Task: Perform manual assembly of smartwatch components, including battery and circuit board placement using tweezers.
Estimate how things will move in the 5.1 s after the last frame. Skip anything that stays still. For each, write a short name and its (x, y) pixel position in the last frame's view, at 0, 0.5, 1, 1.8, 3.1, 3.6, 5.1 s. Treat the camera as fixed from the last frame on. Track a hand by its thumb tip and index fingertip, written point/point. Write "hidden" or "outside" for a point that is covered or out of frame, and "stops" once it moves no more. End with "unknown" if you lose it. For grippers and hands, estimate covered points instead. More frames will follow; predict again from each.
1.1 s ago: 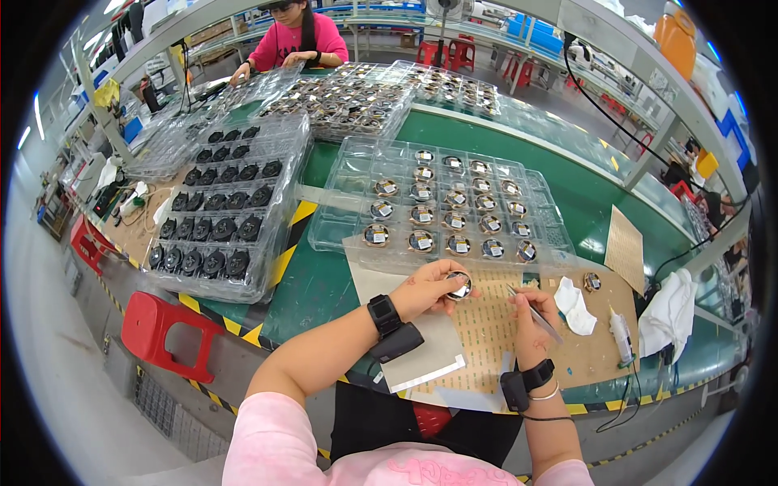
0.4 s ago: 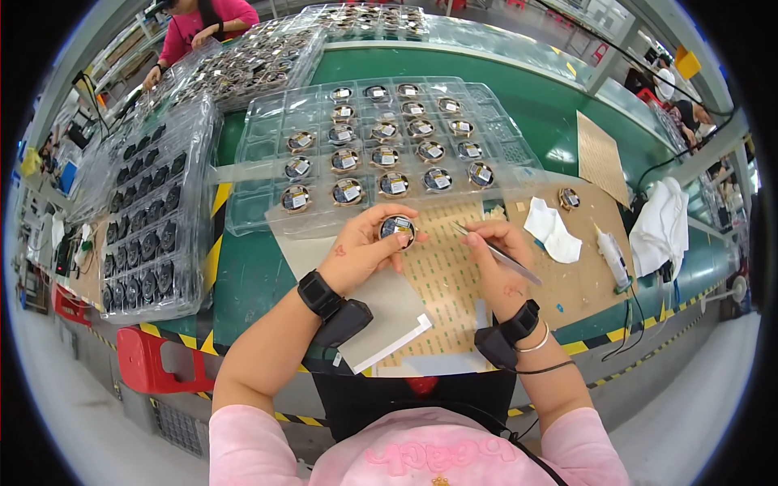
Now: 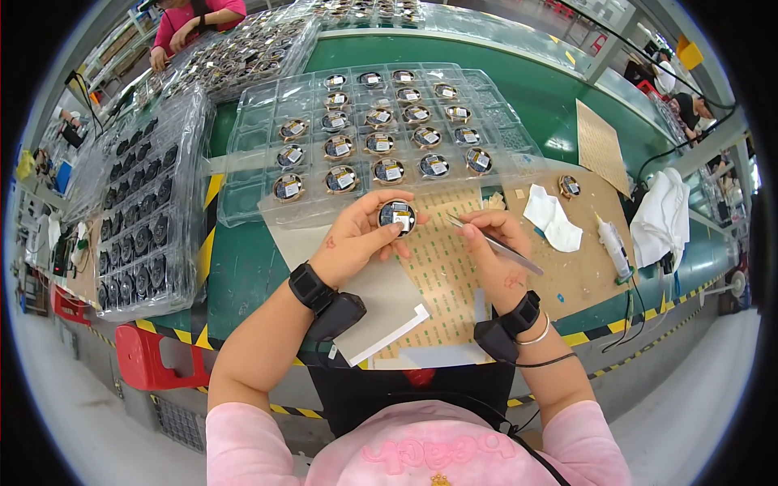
round smartwatch module: (396, 217) (396, 220) (412, 237) (413, 242) (414, 244) (411, 237) (387, 207)
metal tweezers: (497, 245) (490, 251) (476, 255) (476, 255) (473, 252) (471, 254) (470, 260)
left hand: (401, 222)/(411, 196) (399, 224)/(410, 197) (412, 251)/(425, 213) (412, 253)/(431, 219) (416, 255)/(431, 220) (411, 247)/(427, 213) (392, 210)/(398, 181)
right hand: (466, 229)/(472, 223) (463, 241)/(468, 235) (442, 247)/(449, 238) (442, 248)/(449, 243) (443, 248)/(448, 245) (442, 247)/(449, 241) (439, 259)/(445, 245)

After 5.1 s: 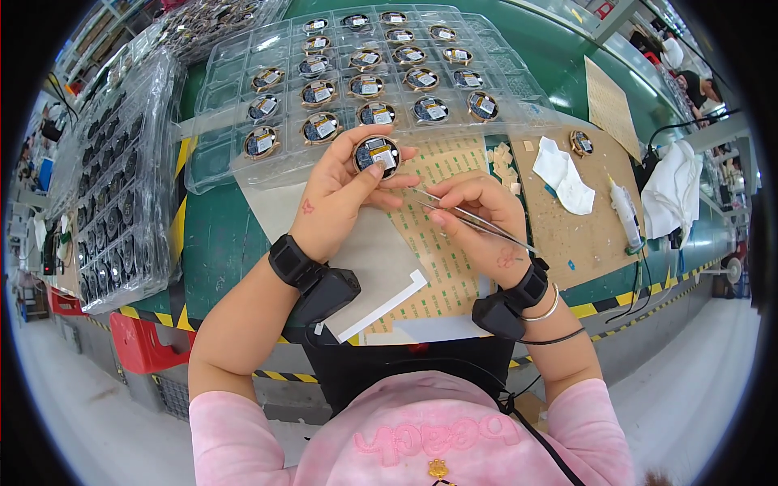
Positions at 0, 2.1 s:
left hand: (382, 160)/(388, 127) (394, 180)/(385, 131)

